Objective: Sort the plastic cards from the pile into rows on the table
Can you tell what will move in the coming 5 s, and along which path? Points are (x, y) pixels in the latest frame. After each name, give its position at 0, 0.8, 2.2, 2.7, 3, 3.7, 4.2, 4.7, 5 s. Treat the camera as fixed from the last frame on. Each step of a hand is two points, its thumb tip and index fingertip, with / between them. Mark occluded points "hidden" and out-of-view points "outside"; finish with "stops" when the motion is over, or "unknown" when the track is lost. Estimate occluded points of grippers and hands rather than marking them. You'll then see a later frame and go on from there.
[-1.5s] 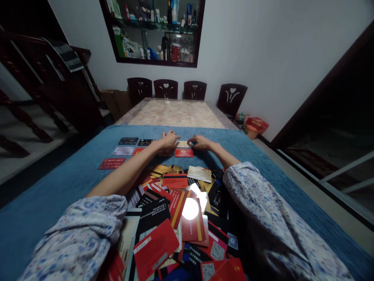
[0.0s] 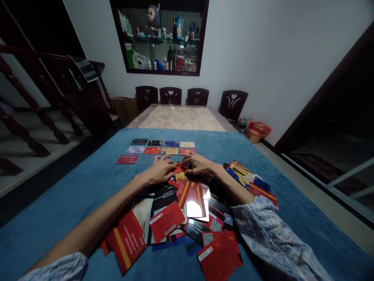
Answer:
red plastic card: (180, 168) (178, 162) (178, 161) (181, 159) (180, 160) (179, 165) stops
left hand: (174, 174)/(175, 173) (168, 163)/(172, 164) (170, 166)/(175, 165) (166, 164)/(174, 161) (172, 165)/(176, 162) (172, 167)/(173, 167) (171, 168)/(175, 162) (172, 170)/(177, 160) (173, 171)/(177, 160)
right hand: (185, 173)/(182, 170) (186, 164)/(184, 165) (184, 158)/(181, 157) (181, 156)/(179, 156) (179, 159)/(177, 158) (178, 162)/(177, 160) (187, 169)/(182, 160) (187, 172)/(183, 158) (188, 172)/(185, 159)

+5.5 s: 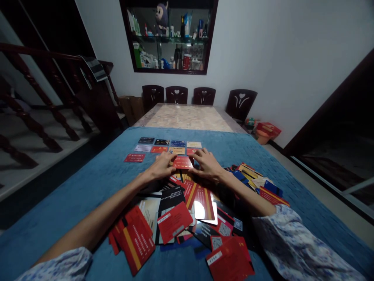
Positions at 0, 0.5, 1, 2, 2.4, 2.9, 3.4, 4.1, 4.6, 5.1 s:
red plastic card: (183, 162) (162, 156) (155, 157) stops
left hand: (174, 168)/(178, 158) (154, 161)/(158, 152) (146, 162)/(152, 155) (147, 163)/(152, 159) (149, 162)/(153, 160) (150, 160)/(154, 159) (159, 157)/(163, 155) (188, 171)/(194, 170) (202, 173)/(201, 175) (204, 172)/(203, 175)
right hand: (189, 170)/(188, 158) (168, 164)/(171, 156) (160, 163)/(163, 156) (162, 163)/(165, 160) (162, 162)/(165, 160) (162, 160)/(165, 156) (186, 153)/(185, 153) (213, 167)/(211, 165) (215, 176)/(212, 171) (217, 177)/(212, 170)

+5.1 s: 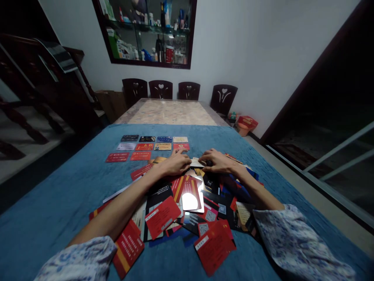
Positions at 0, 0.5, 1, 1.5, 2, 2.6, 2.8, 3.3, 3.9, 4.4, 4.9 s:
black and gold card with pale back: (196, 162) (197, 159) (196, 155) (196, 157) (195, 159) (193, 159) (191, 160) (184, 153) (159, 141) (149, 137) (147, 138)
left hand: (190, 166)/(190, 169) (186, 158)/(189, 162) (185, 154)/(191, 154) (185, 160)/(192, 154) (186, 164)/(191, 156) (185, 166)/(190, 155) (185, 166)/(189, 155) (176, 159)/(180, 152) (152, 148)/(157, 143) (142, 142)/(147, 137) unknown
right hand: (203, 169)/(198, 164) (207, 159)/(200, 159) (206, 154)/(199, 153) (204, 159)/(198, 153) (201, 167)/(196, 155) (201, 167)/(195, 155) (199, 167)/(195, 155) (190, 161)/(187, 150) (166, 148)/(166, 142) (155, 142)/(156, 137) (153, 144)/(153, 139)

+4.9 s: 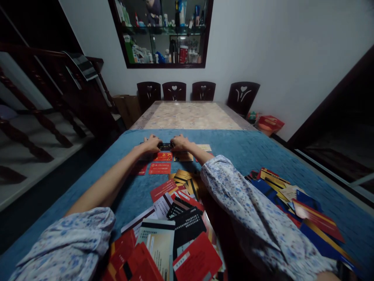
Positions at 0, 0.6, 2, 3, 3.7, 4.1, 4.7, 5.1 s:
black card with white text: (228, 193) (228, 193) (228, 193) (239, 185) (234, 185) (233, 180) (231, 177) (230, 178)
right hand: (171, 151)/(171, 146) (171, 151)/(169, 146) (222, 169)/(220, 170) (228, 187)/(222, 177) (228, 181)/(223, 178) (229, 171)/(222, 169) (230, 174)/(221, 165) (229, 181)/(220, 164)

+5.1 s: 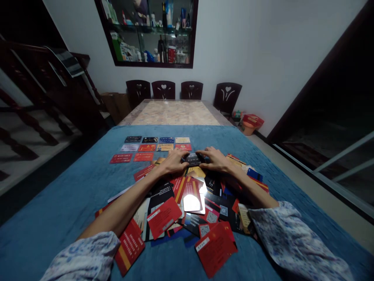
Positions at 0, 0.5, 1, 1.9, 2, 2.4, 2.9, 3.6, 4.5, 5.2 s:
black card with white text: (193, 158) (192, 158) (192, 159) (172, 157) (168, 156) (157, 152) (142, 146) (131, 139) stops
left hand: (187, 164)/(190, 156) (186, 166)/(188, 158) (185, 166)/(188, 158) (163, 162)/(170, 155) (160, 162)/(167, 154) (150, 159)/(156, 151) (136, 153)/(143, 145) (126, 143)/(132, 139) (126, 145)/(131, 143) (127, 145)/(129, 144)
right hand: (200, 165)/(195, 153) (199, 166)/(196, 154) (198, 166)/(196, 155) (178, 163)/(179, 153) (176, 162)/(177, 153) (165, 160)/(166, 150) (151, 153)/(152, 145) (139, 144)/(140, 138) (139, 144)/(141, 141) (140, 144)/(141, 141)

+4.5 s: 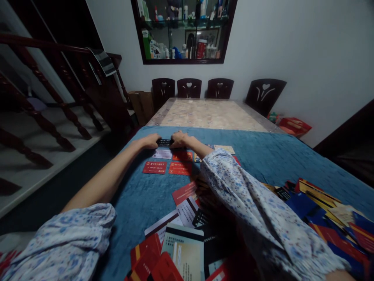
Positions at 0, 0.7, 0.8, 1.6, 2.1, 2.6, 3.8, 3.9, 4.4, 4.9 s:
black card with white text: (165, 142) (166, 142) (166, 141) (172, 145) stops
gold plastic card: hidden hidden hidden hidden (261, 187) (261, 187) (257, 180) (257, 180) (255, 176) (257, 176)
left hand: (155, 147)/(161, 145) (157, 146)/(159, 145) (157, 146)/(159, 145) (166, 142)/(171, 134) (195, 156)/(201, 150) (233, 178)/(236, 176) (238, 178)/(244, 178) (237, 177)/(243, 178) (237, 174)/(241, 175) (235, 179)/(250, 167)
right hand: (171, 148)/(172, 143) (172, 148)/(172, 143) (172, 148)/(172, 143) (198, 144)/(194, 144) (231, 158)/(226, 160) (265, 179)/(259, 177) (267, 181)/(257, 180) (268, 181)/(256, 179) (271, 180)/(254, 171) (265, 177)/(254, 167)

